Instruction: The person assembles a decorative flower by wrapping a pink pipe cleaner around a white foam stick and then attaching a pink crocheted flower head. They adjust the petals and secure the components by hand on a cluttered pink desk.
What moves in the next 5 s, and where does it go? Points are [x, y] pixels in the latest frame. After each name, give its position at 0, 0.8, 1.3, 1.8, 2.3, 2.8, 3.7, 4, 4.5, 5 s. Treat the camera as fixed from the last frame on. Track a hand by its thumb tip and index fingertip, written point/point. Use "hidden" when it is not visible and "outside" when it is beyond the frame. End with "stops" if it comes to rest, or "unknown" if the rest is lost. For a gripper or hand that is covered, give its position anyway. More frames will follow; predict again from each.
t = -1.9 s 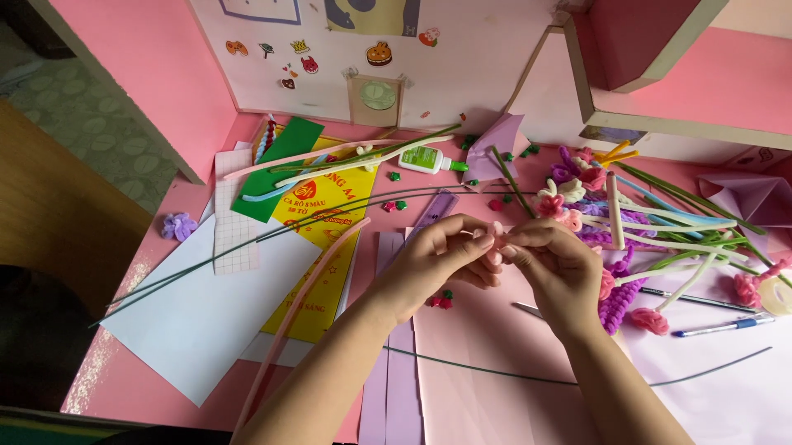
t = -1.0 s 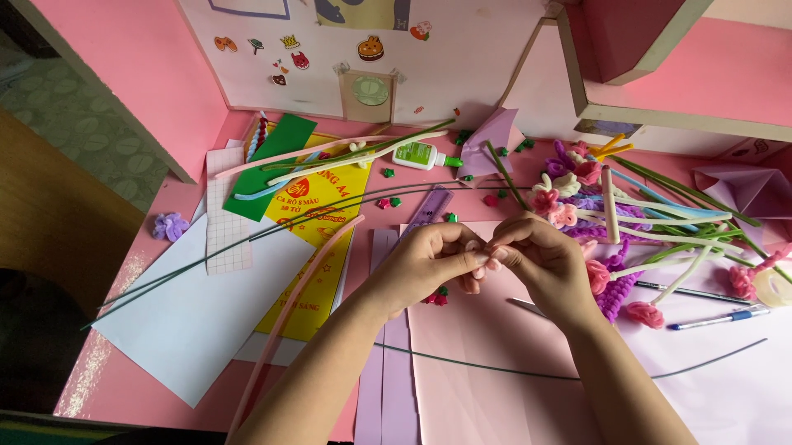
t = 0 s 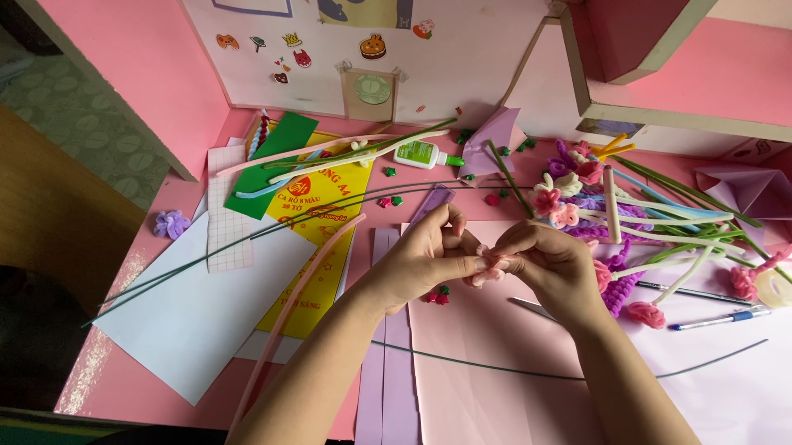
pink pipe-cleaner flower: [489, 263] [486, 248] [485, 241] [516, 235] [507, 246] [486, 228] [490, 234] [500, 233] [459, 220] [458, 223]
bunch of pink pipe-cleaner flowers: hidden hidden hidden hidden hidden hidden [581, 254] [581, 254] [581, 254] [547, 256]
dark red pipe-cleaner flower: hidden hidden hidden hidden hidden hidden hidden hidden [550, 264] [527, 266]
left hand: [487, 262]/[462, 234] [497, 237]/[497, 239] [489, 228]/[490, 235] [506, 252]/[506, 207] [512, 266]/[509, 213] [493, 223]/[492, 225] [488, 234]/[495, 225] [486, 241]/[496, 234] [463, 230]/[449, 237] [471, 229]/[462, 226]
right hand: [493, 262]/[495, 255] [494, 241]/[489, 245] [491, 240]/[491, 238] [511, 241]/[512, 249] [503, 250]/[500, 248] [510, 234]/[499, 228] [497, 238]/[500, 219] [506, 237]/[507, 213] [605, 269]/[582, 246] [563, 260]/[557, 257]

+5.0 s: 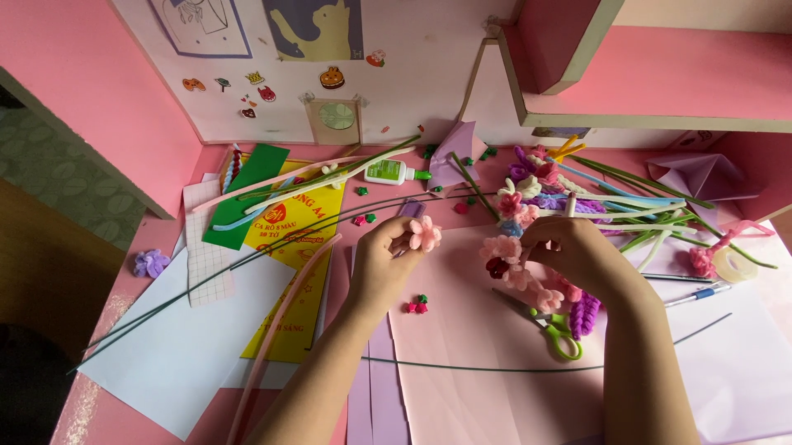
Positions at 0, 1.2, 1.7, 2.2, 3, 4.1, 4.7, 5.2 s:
pink pipe-cleaner flower: [424, 234] [442, 238] [439, 238] [437, 227] [449, 244] [427, 238] [442, 253] [430, 245]
bunch of pink pipe-cleaner flowers: [505, 256] [460, 246] [465, 255] [452, 232] [464, 243] [449, 231] [456, 256] [435, 244]
dark red pipe-cleaner flower: [497, 267] [454, 201] stops
left hand: [437, 238]/[428, 236] [451, 249]/[448, 252] [454, 252]/[449, 255] [447, 235]/[450, 240] [469, 270]/[460, 275] [467, 248]/[454, 246] [462, 263]/[448, 265] [436, 248]/[428, 258]
right hand: [529, 258]/[523, 256] [471, 250]/[459, 262] [467, 262]/[458, 263] [442, 267]/[477, 292] [449, 281]/[485, 302] [458, 247]/[464, 248] [444, 262]/[453, 262] [506, 253]/[517, 248]

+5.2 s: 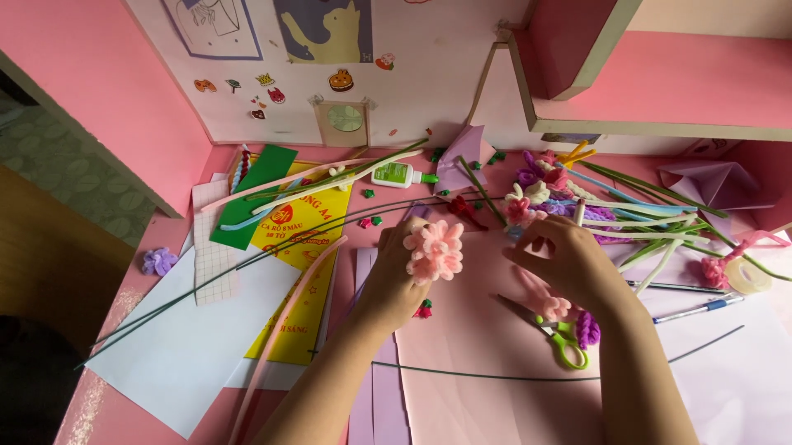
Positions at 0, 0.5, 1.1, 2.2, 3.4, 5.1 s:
pink pipe-cleaner flower: [434, 251] [450, 257] [447, 292] [459, 266] [463, 279] [577, 213]
bunch of pink pipe-cleaner flowers: [439, 252] [454, 258] [457, 292] [463, 268] [465, 280] [579, 214]
pink pipe-cleaner flower: [551, 304] [516, 296] [489, 288] [476, 264] [476, 284] [584, 218]
left hand: [441, 254]/[433, 264] [451, 269]/[456, 272] [455, 290]/[452, 281] [459, 274]/[456, 263] [459, 290]/[449, 292] [447, 269]/[436, 279]
right hand: [512, 260]/[523, 255] [506, 258]/[503, 253] [472, 259]/[460, 250] [442, 274]/[445, 265] [447, 302]/[434, 289] [560, 228]/[571, 232]

